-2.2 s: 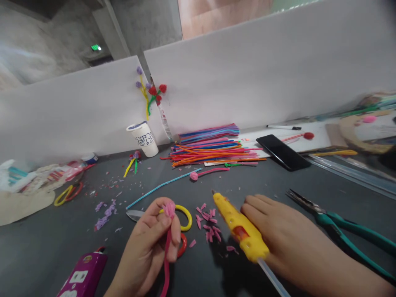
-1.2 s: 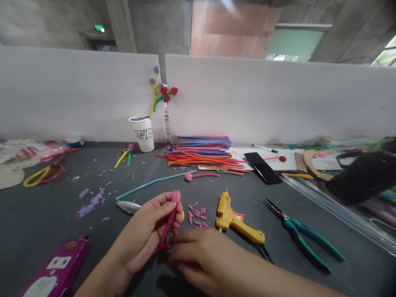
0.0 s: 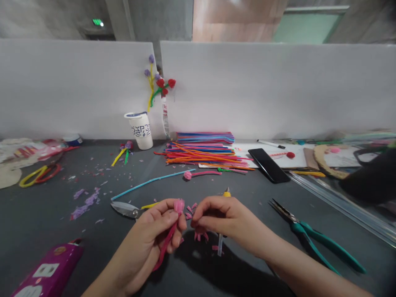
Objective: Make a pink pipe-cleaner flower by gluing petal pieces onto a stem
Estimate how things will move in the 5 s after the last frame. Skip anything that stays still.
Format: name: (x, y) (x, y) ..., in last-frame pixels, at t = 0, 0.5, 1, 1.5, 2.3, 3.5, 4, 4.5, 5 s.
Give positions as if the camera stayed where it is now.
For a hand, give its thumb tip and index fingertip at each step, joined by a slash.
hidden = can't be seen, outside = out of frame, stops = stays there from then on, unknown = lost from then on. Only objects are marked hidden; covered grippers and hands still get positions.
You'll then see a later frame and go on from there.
pink pipe-cleaner flower with stem: (178, 210) (174, 204) (172, 205) (178, 210) (191, 222) (191, 225) stops
small pink petal piece: hidden hidden hidden (194, 207) (194, 219) (195, 224) stops
left hand: (182, 210)/(184, 214) (179, 205)/(177, 206) (175, 204)/(177, 210) (180, 210)/(182, 214) (194, 222)/(199, 226) (193, 221)/(196, 228) (195, 221)/(193, 231) (192, 222)/(192, 229) (193, 227)/(193, 232)
right hand: (197, 223)/(195, 225) (199, 216)/(199, 220) (187, 213)/(183, 216) (200, 204)/(193, 208) (199, 216)/(199, 223) (201, 224)/(197, 225) (202, 223)/(197, 226) (201, 229)/(197, 224) (203, 231)/(199, 228)

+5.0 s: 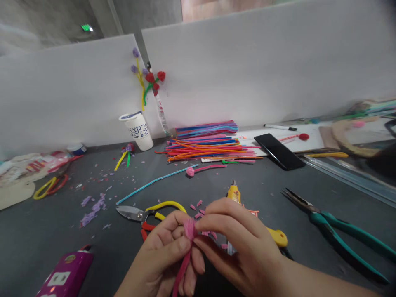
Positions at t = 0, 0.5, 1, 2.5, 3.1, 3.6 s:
left hand: (192, 232)/(193, 237) (192, 231)/(192, 234) (191, 232)/(192, 234) (191, 235)/(189, 235) (191, 235)/(189, 232) (186, 226)/(185, 229)
right hand: (203, 236)/(197, 235) (201, 235)/(196, 232) (203, 240)/(197, 233) (202, 239)/(197, 240) (203, 238)/(196, 240) (213, 226)/(205, 218)

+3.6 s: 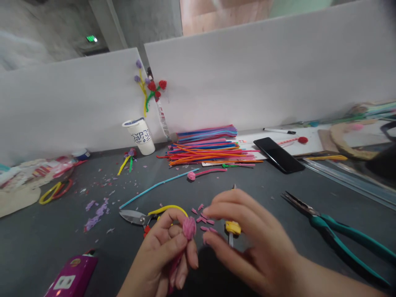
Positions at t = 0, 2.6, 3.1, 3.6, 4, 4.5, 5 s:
yellow hot glue gun: (233, 226) hidden (257, 255) (237, 220) (231, 229) stops
pink pipe-cleaner flower with stem: (189, 232) (181, 222) (165, 209) (174, 210) (166, 207) (183, 217) (192, 224)
left hand: (188, 229)/(187, 232) (182, 224)/(187, 229) (170, 210)/(172, 213) (174, 210)/(178, 226) (168, 209)/(169, 223) (180, 215)/(190, 225) (190, 224)/(200, 236)

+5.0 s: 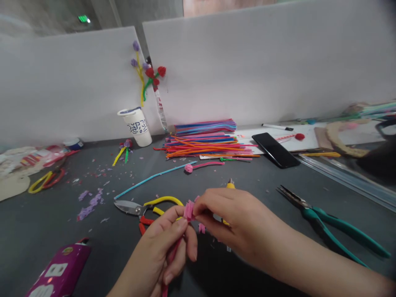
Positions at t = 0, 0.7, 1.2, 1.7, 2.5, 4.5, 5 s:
pink pipe-cleaner flower with stem: (189, 214) (186, 214) (187, 214) (187, 214) (186, 218) (181, 267) (185, 255)
small pink petal piece: (193, 211) (192, 212) (191, 212) (191, 212) (190, 216) (189, 268) (193, 260)
left hand: (187, 213)/(197, 225) (186, 211)/(192, 219) (187, 214)/(195, 220) (187, 216)/(195, 219) (190, 225)/(194, 217) (181, 275)/(184, 249) (182, 262)/(190, 235)
right hand: (198, 215)/(198, 224) (196, 214)/(196, 217) (197, 212)/(196, 218) (197, 213)/(197, 220) (194, 219)/(197, 227) (208, 267)/(199, 278) (223, 269)/(194, 272)

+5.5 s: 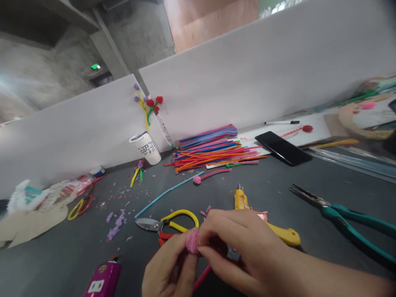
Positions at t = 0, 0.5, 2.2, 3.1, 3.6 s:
yellow hot glue gun: (244, 205) (244, 205) (244, 205) (245, 214) (244, 204)
pink pipe-cleaner flower with stem: (192, 243) (192, 241) (191, 241) (177, 258) (188, 267)
right hand: (206, 246)/(200, 252) (203, 240)/(203, 251) (215, 246)/(207, 259) (280, 225)/(255, 221) (269, 216)/(251, 210)

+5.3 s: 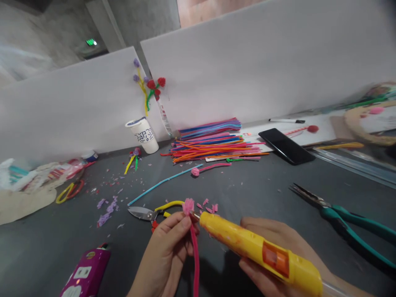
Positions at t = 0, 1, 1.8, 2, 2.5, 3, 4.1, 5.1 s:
yellow hot glue gun: hidden (255, 252) (238, 207) (237, 194) stops
pink pipe-cleaner flower with stem: (189, 211) (188, 210) (182, 205) (181, 205) (185, 206) (186, 210) (200, 221) (200, 222)
small pink petal piece: hidden hidden hidden hidden (199, 217) (206, 224) (204, 220) (203, 222)
left hand: (195, 217)/(195, 216) (195, 217)/(197, 219) (185, 209)/(188, 221) (184, 208)/(188, 222) (187, 211)/(193, 221) (190, 216)/(194, 222) (204, 230)/(205, 233) (204, 229)/(207, 241)

